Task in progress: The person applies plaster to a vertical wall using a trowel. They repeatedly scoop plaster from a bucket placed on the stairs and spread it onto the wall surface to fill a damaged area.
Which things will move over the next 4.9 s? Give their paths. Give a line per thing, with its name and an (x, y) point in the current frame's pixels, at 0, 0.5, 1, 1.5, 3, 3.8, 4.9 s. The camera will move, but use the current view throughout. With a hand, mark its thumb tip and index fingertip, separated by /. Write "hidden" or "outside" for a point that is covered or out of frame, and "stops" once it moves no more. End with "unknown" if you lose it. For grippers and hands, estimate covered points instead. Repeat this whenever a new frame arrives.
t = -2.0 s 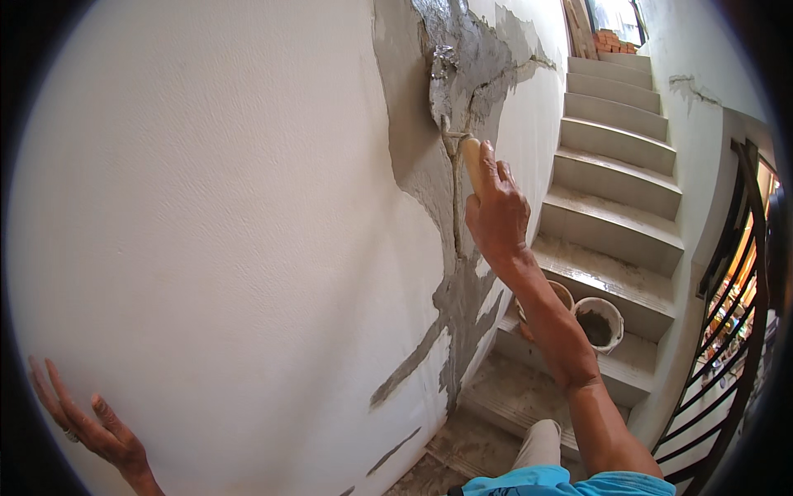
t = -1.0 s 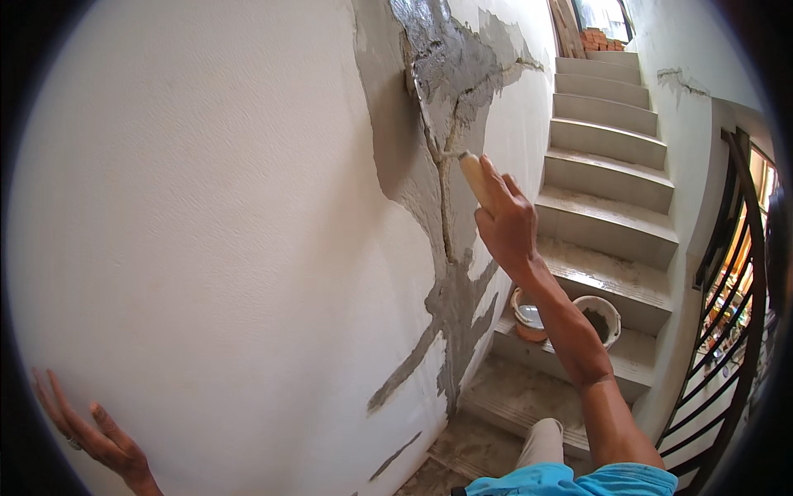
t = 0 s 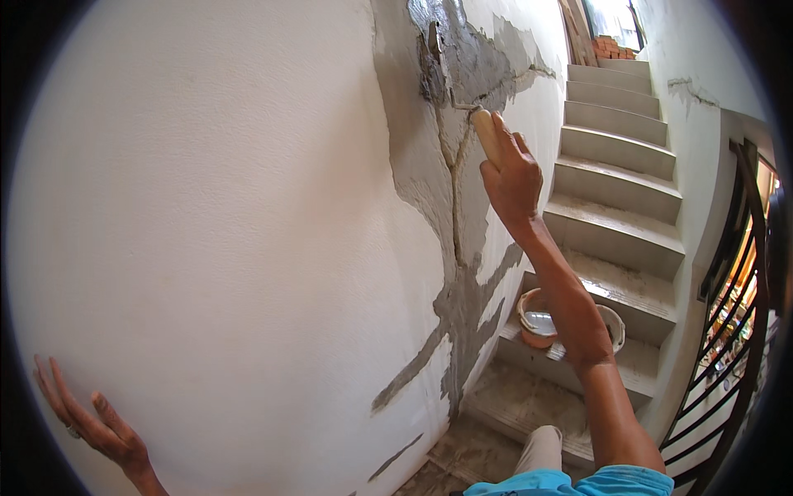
metal trowel with wooden handle: (456, 103) (461, 156) (450, 120) (478, 133) (467, 162) (468, 167) (451, 189)
right hand: (493, 164)/(497, 115) (506, 211)/(498, 166) (496, 182)/(489, 131) (498, 203)/(500, 149) (502, 221)/(504, 171) (504, 226)/(503, 174) (482, 249)/(482, 201)

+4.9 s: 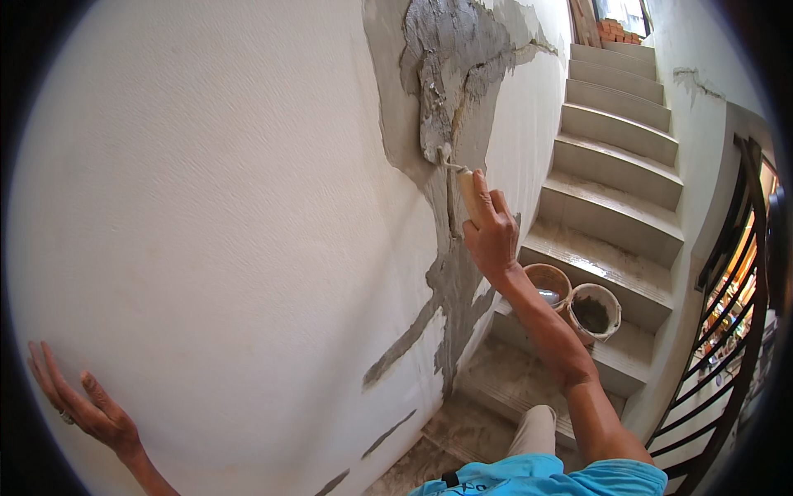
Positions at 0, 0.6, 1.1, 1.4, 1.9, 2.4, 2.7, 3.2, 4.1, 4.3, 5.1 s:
metal trowel with wooden handle: (446, 157) (442, 150) (482, 110) (450, 155) (473, 110) (480, 93) (446, 124) (439, 111) (455, 122) (448, 104) (422, 175)
right hand: (477, 220)/(478, 171) (480, 210)/(477, 160) (498, 167)/(510, 122) (483, 214)/(485, 165) (495, 168)/(501, 122) (497, 150)/(507, 106) (483, 177)/(488, 128) (483, 167)/(484, 118) (494, 184)/(492, 134) (482, 166)/(484, 116) (471, 220)/(461, 178)

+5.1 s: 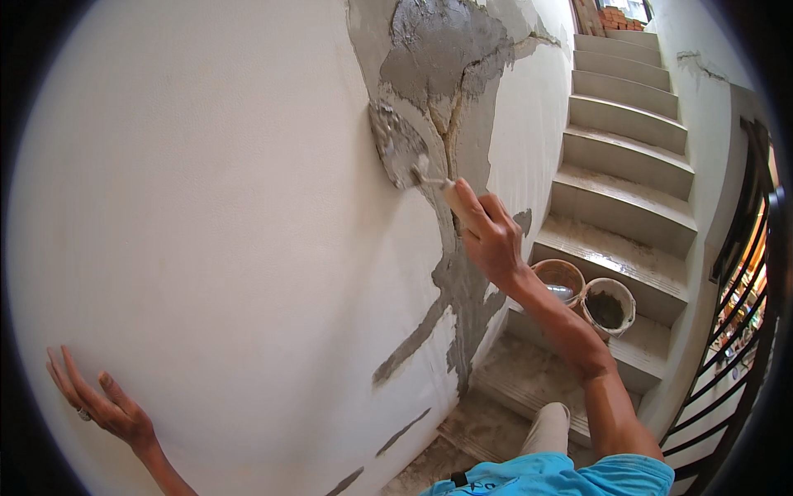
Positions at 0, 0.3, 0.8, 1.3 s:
metal trowel with wooden handle: (423, 176) (430, 114) (451, 133) (442, 166)
right hand: (474, 219)/(460, 178) (476, 175)/(470, 120) (488, 197)/(485, 147) (485, 219)/(480, 175)

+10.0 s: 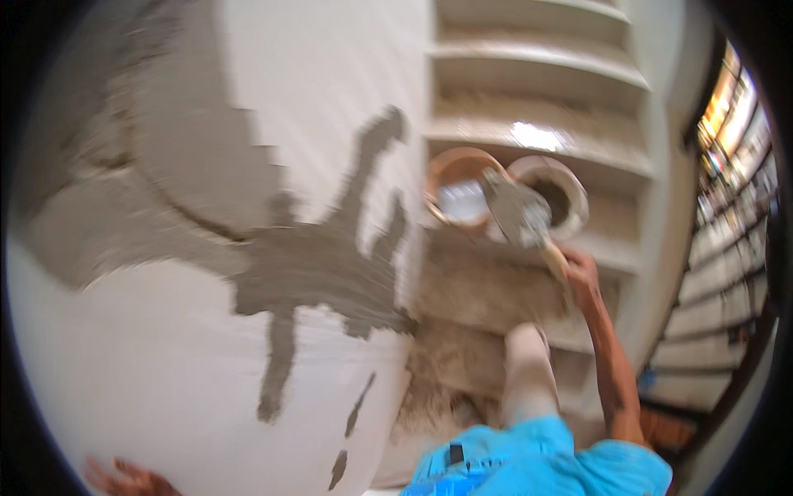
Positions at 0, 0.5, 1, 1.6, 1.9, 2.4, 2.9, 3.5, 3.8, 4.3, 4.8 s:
metal trowel with wooden handle: (533, 231) (354, 133) hidden (90, 181) hidden (63, 108) (98, 171) hidden (65, 106) (93, 149) (60, 124)
right hand: (563, 268)/(548, 245) (469, 243)/(405, 180) (133, 67)/(122, 15) (192, 174)/(93, 160) unknown

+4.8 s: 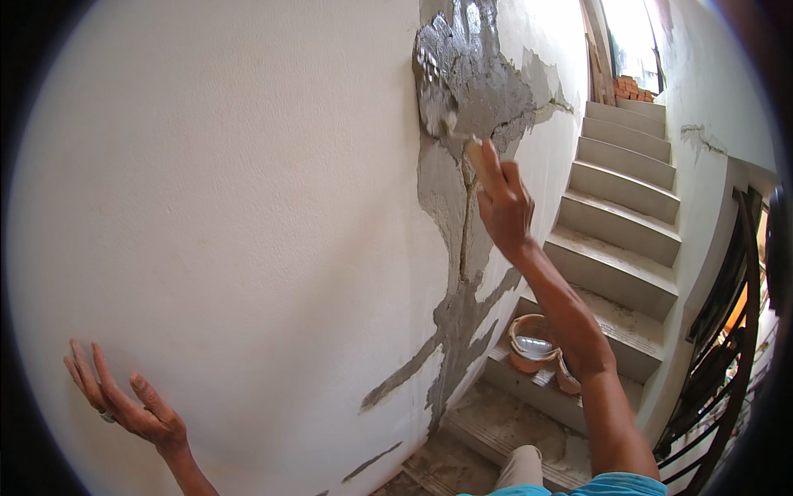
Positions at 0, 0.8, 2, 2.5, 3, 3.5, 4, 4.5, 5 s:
metal trowel with wooden handle: (452, 126) (463, 161) (453, 169) (448, 142) (478, 97) (457, 117) (450, 111) (473, 39) (474, 85)
right hand: (493, 186)/(488, 143) (507, 211)/(501, 169) (493, 216)/(485, 181) (488, 201)/(484, 159) (507, 160)/(514, 111) (504, 170)/(498, 122) (499, 168)/(492, 120) (496, 94)/(500, 48) (515, 140)/(515, 85)

